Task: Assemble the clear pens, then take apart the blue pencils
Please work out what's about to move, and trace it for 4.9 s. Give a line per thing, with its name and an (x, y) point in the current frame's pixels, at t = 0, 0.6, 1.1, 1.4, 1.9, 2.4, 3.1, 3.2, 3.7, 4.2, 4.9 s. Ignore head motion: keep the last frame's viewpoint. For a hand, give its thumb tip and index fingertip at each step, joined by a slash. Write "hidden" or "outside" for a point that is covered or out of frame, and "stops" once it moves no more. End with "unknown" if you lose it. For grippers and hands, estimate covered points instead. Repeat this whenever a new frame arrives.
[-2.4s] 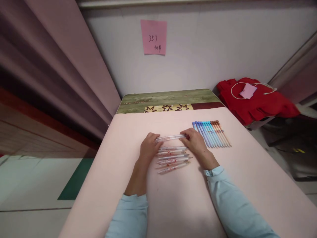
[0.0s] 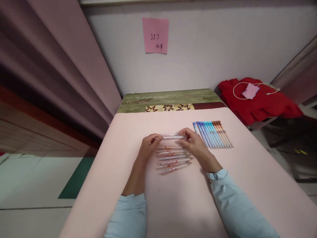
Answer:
clear pen with red print: hidden hidden hidden (171, 148) (171, 148) (171, 148) (172, 143) (172, 142) (171, 140) stops
right hand: (178, 141)/(179, 135) (178, 143)/(180, 138) (180, 142)/(180, 140) (180, 142)/(180, 139) (180, 143)/(180, 140) (182, 138)/(182, 137) (181, 143)/(180, 144) stops

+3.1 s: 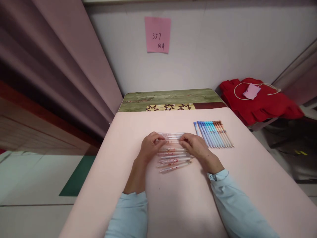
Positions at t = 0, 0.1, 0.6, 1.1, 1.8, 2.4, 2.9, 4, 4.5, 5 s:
left hand: (165, 142)/(165, 140) (166, 143)/(165, 139) (165, 140)/(164, 138) (164, 137)/(163, 140) (162, 136)/(161, 142) (161, 135)/(158, 142) (165, 139)/(164, 140) (165, 139)/(164, 142) stops

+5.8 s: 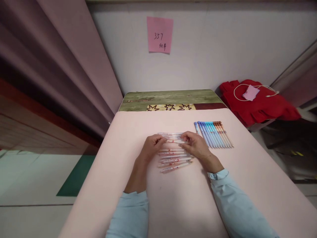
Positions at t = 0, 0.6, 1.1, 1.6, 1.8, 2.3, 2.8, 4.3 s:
left hand: (166, 140)/(164, 146) (168, 141)/(166, 137) (167, 141)/(160, 148) (168, 144)/(158, 146) (167, 146)/(158, 142) (164, 142)/(161, 138) (162, 139)/(160, 137) (169, 146)/(168, 151)
right hand: (181, 145)/(181, 140) (181, 141)/(180, 139) (183, 143)/(184, 142) (185, 144)/(185, 142) (186, 143)/(186, 141) (185, 140)/(185, 141) (185, 139)/(183, 139) (187, 141)/(186, 151)

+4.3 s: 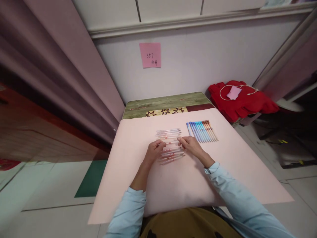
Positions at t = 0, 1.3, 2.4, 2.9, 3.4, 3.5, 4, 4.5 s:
clear pen with red print: (171, 151) (171, 151) (171, 149) (170, 145) stops
left hand: (165, 144)/(165, 147) (164, 142)/(164, 144) (163, 151)/(163, 151) (162, 144)/(163, 144) (162, 143)/(163, 146) stops
right hand: (179, 139)/(179, 146) (178, 141)/(179, 140) (180, 147)/(178, 148) (176, 142)/(177, 149) (176, 143)/(177, 142) (178, 139)/(179, 148) (177, 142)/(178, 145) (177, 145)/(178, 141)

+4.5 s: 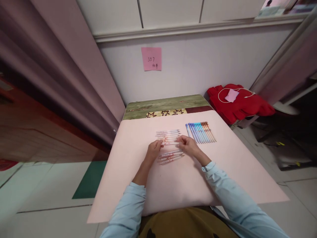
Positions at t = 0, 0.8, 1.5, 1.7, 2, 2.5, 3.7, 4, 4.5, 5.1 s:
clear pen: (170, 153) (170, 153) (170, 153) (171, 151) (170, 148) (170, 144) stops
left hand: (162, 140)/(163, 147) (161, 141)/(162, 147) (161, 149)/(162, 149) (163, 152)/(164, 152) (164, 151)/(163, 149) (163, 145)/(163, 146) (163, 145)/(163, 147) (161, 145)/(162, 146) (159, 148)/(160, 147) (167, 154)/(167, 153)
right hand: (176, 146)/(177, 142) (179, 141)/(179, 141) (180, 148)/(179, 149) (182, 150)/(180, 152) (180, 146)/(178, 147) (176, 147)/(177, 145) (178, 145)/(179, 143) (180, 145)/(180, 143) (181, 145)/(182, 146) (181, 151)/(181, 152)

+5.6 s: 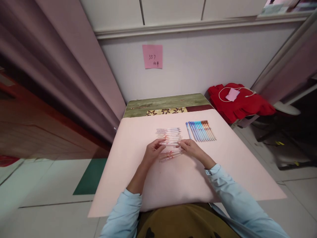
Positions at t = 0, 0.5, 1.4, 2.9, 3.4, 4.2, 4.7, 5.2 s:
clear pen with pink print: (171, 153) (171, 153) (171, 153) (171, 153) (170, 151) (169, 148) stops
left hand: (165, 146)/(165, 141) (162, 144)/(161, 150) (163, 143)/(161, 149) (160, 151)/(162, 151) (161, 153)/(162, 152) (163, 146)/(163, 147) (161, 144)/(161, 150) (162, 145)/(162, 150)
right hand: (178, 142)/(177, 149) (176, 148)/(176, 139) (178, 141)/(178, 142) (179, 150)/(179, 151) (177, 151)/(177, 147) (175, 146)/(176, 155) (179, 141)/(180, 150) (177, 145)/(178, 146)

